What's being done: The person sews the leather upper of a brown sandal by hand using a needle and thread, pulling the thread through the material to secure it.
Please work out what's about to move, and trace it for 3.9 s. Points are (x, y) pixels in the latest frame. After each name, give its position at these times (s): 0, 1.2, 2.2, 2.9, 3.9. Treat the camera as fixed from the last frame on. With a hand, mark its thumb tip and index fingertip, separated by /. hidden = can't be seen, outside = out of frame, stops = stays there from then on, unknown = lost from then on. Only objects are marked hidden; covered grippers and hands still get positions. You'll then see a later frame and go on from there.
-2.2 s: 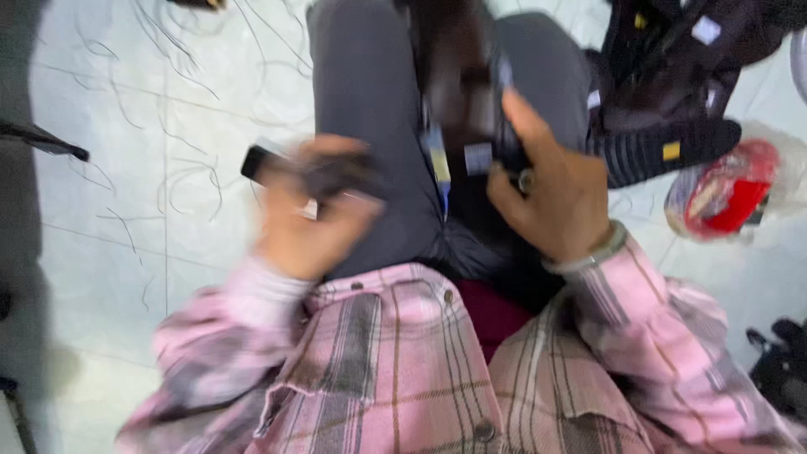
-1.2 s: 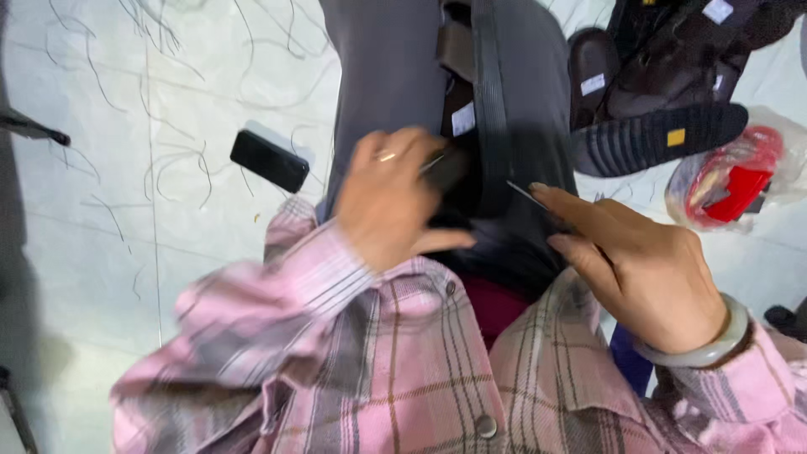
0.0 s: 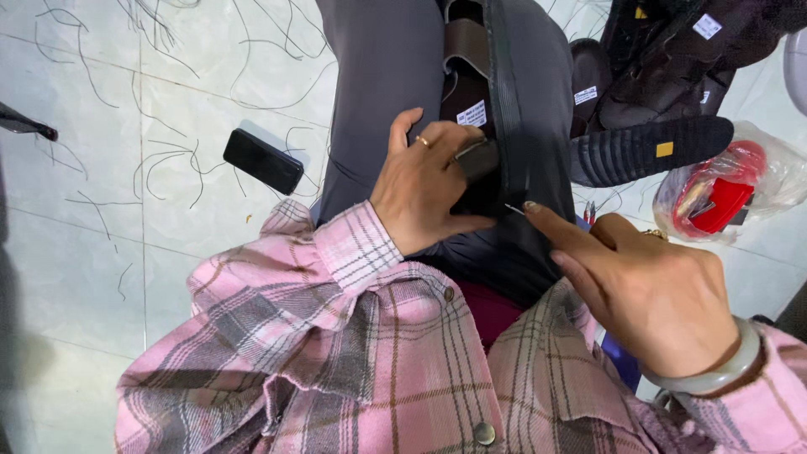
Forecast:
sewing awl needle: (532, 221) (535, 225) (517, 222) (668, 322) hidden
black sewing thread: hidden (354, 173) (470, 198) hidden hidden
left hand: (492, 226)/(455, 191) (496, 232)/(445, 203) (457, 195)/(435, 199) (494, 207)/(500, 176) (442, 199)/(457, 170)
right hand: (564, 254)/(540, 208) (590, 239)/(528, 208) (520, 241)/(513, 190) (662, 335)/(636, 287) (709, 206)/(675, 172)

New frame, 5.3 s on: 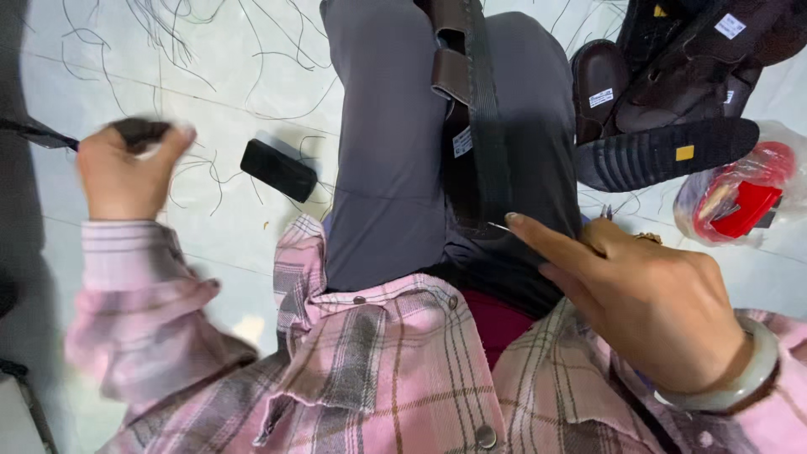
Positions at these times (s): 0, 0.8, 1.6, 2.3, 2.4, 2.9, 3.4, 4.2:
sewing awl needle: (520, 236) (533, 236) (534, 233) (516, 230) (515, 231) (509, 231) (664, 314) (537, 292)
black sewing thread: (366, 195) (347, 192) (350, 190) (351, 189) (357, 190) (473, 227) (560, 265) (396, 144)
left hand: (190, 126)/(177, 112) (491, 245)/(465, 192) (485, 236)/(470, 194) (491, 245)/(468, 210) (480, 266)/(457, 258) (462, 243)/(460, 193) (485, 226)/(472, 210) (499, 351)/(512, 341)
right hand: (553, 265)/(526, 222) (590, 245)/(536, 221) (590, 247)/(531, 217) (521, 253)/(526, 227) (515, 253)/(530, 233) (529, 253)/(509, 211) (656, 329)/(633, 294) (531, 298)/(493, 264)

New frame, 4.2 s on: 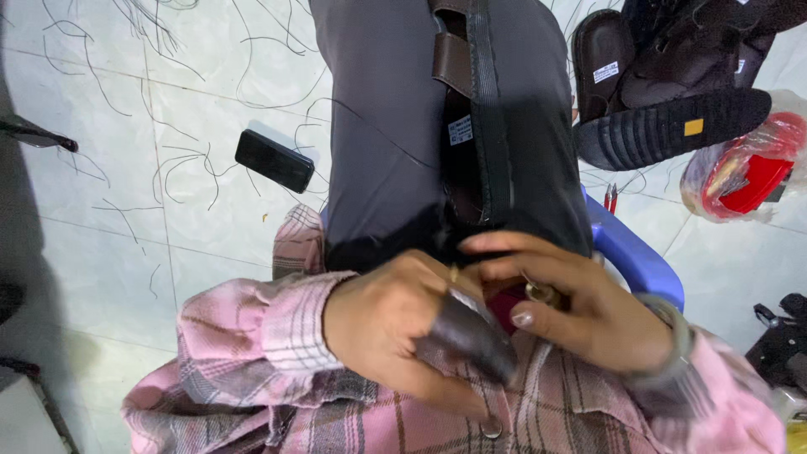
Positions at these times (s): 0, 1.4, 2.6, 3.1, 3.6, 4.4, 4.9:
brown leather sandal: (469, 91) (469, 91) (480, 94) (480, 98) (484, 99) (475, 98) (475, 98)
sewing awl needle: (535, 289) (591, 227) (501, 226) (505, 225) (509, 222) hidden hidden
black sewing thread: (385, 139) hidden (337, 178) (463, 211) (479, 222) (426, 178) (413, 170)
left hand: (495, 353)/(508, 343) (376, 208)/(378, 177) (473, 233)/(473, 194) (452, 207)/(439, 211) (464, 219)/(470, 169) (393, 158)/(415, 126) (478, 259)/(453, 275)
right hand: (529, 296)/(489, 260) (587, 239)/(575, 193) (503, 242)/(524, 233) (502, 235)/(507, 194) (513, 239)/(508, 196) (602, 271)/(577, 281) (516, 251)/(493, 243)

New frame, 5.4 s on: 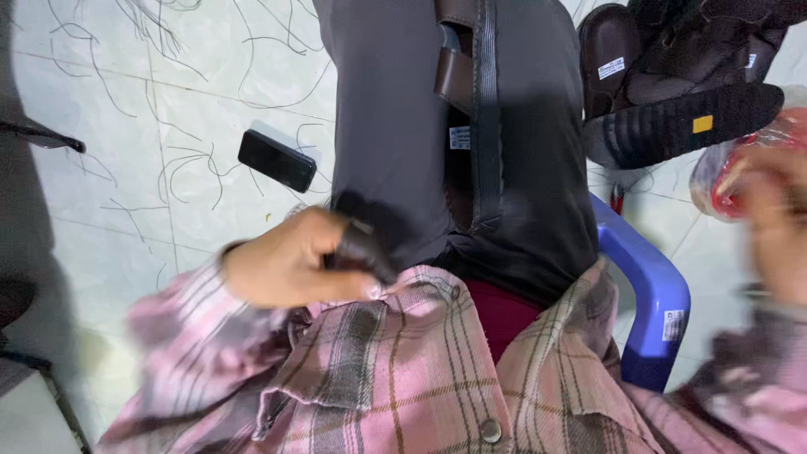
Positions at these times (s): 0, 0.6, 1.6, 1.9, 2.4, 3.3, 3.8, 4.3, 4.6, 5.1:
sewing awl needle: hidden (609, 234) (505, 218) (508, 202) (511, 220) (576, 278) (560, 219) (583, 222) (596, 224) (591, 252)
black sewing thread: (422, 240) hidden (341, 176) (341, 176) (352, 191) (436, 218) (480, 232) (348, 186) (352, 184) (507, 238)
left hand: (378, 270)/(388, 272) outside/(262, 11) (476, 246)/(451, 175) (499, 234)/(459, 187) (466, 264)/(453, 264) (424, 196)/(430, 199) (453, 217)/(420, 239) (469, 233)/(429, 226) (497, 197)/(460, 190) (436, 215)/(426, 231)

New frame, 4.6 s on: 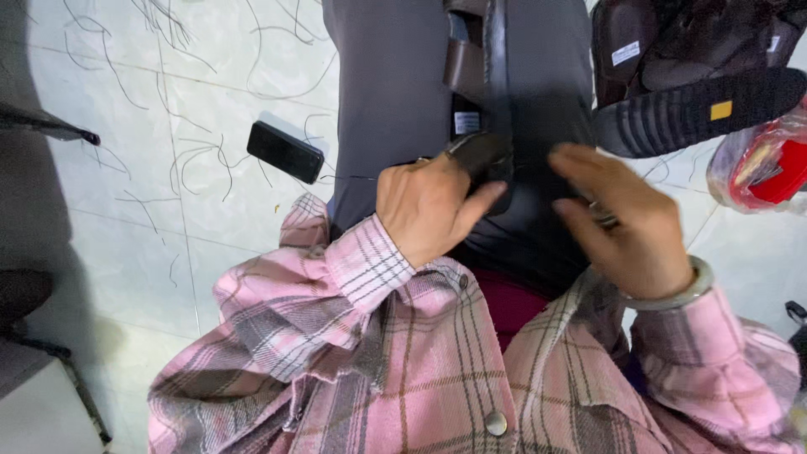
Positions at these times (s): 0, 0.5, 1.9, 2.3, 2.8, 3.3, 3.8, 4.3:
brown leather sandal: (479, 83) (473, 88) (498, 111) (481, 103) (487, 101) (492, 106) (500, 99) (501, 99)
sewing awl needle: (600, 216) (595, 245) (521, 173) (514, 228) (514, 222) (520, 225) (530, 223) (517, 218)
black sewing thread: (353, 177) (508, 230) hidden hidden (352, 210) hidden hidden hidden
left hand: (499, 189)/(462, 182) (433, 205)/(424, 222) (436, 246)/(430, 244) (397, 221)/(354, 179) (481, 247)/(463, 192) (494, 254)/(469, 207) (478, 218)/(467, 221) (477, 223)/(482, 190)
right hand: (563, 205)/(559, 167) (547, 243)/(559, 248) (498, 169)/(514, 93) (544, 257)/(519, 215) (552, 245)/(518, 214) (531, 251)/(535, 224) (529, 235)/(529, 191) (525, 235)/(515, 196)

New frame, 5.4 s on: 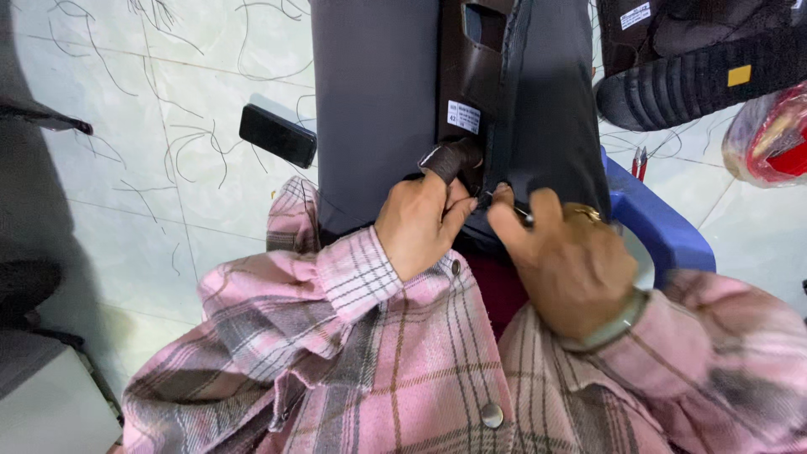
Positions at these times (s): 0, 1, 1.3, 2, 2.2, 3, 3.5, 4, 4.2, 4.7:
sewing awl needle: (520, 214) hidden hidden (547, 253) (555, 242) (580, 203) (598, 213) (510, 197) (513, 201) (502, 199)
black sewing thread: hidden hidden hidden (381, 152) (380, 154) (503, 206) (363, 149) hidden hidden hidden
left hand: (470, 201)/(465, 172) (479, 198)/(502, 166) (407, 169)/(407, 154) (503, 308)/(516, 289) (497, 310)/(506, 289) (289, 112)/(375, 111) (491, 232)/(444, 222) (353, 157)/(342, 117) (481, 236)/(440, 190) (481, 226)/(459, 178)
right hand: (515, 197)/(517, 208) (666, 283)/(639, 225) (594, 257)/(574, 261) (537, 273)/(491, 234) (551, 251)/(496, 217) (536, 211)/(552, 211) (544, 215)/(559, 208) (546, 222)/(514, 189) (549, 223)/(514, 192) (502, 216)/(530, 210)

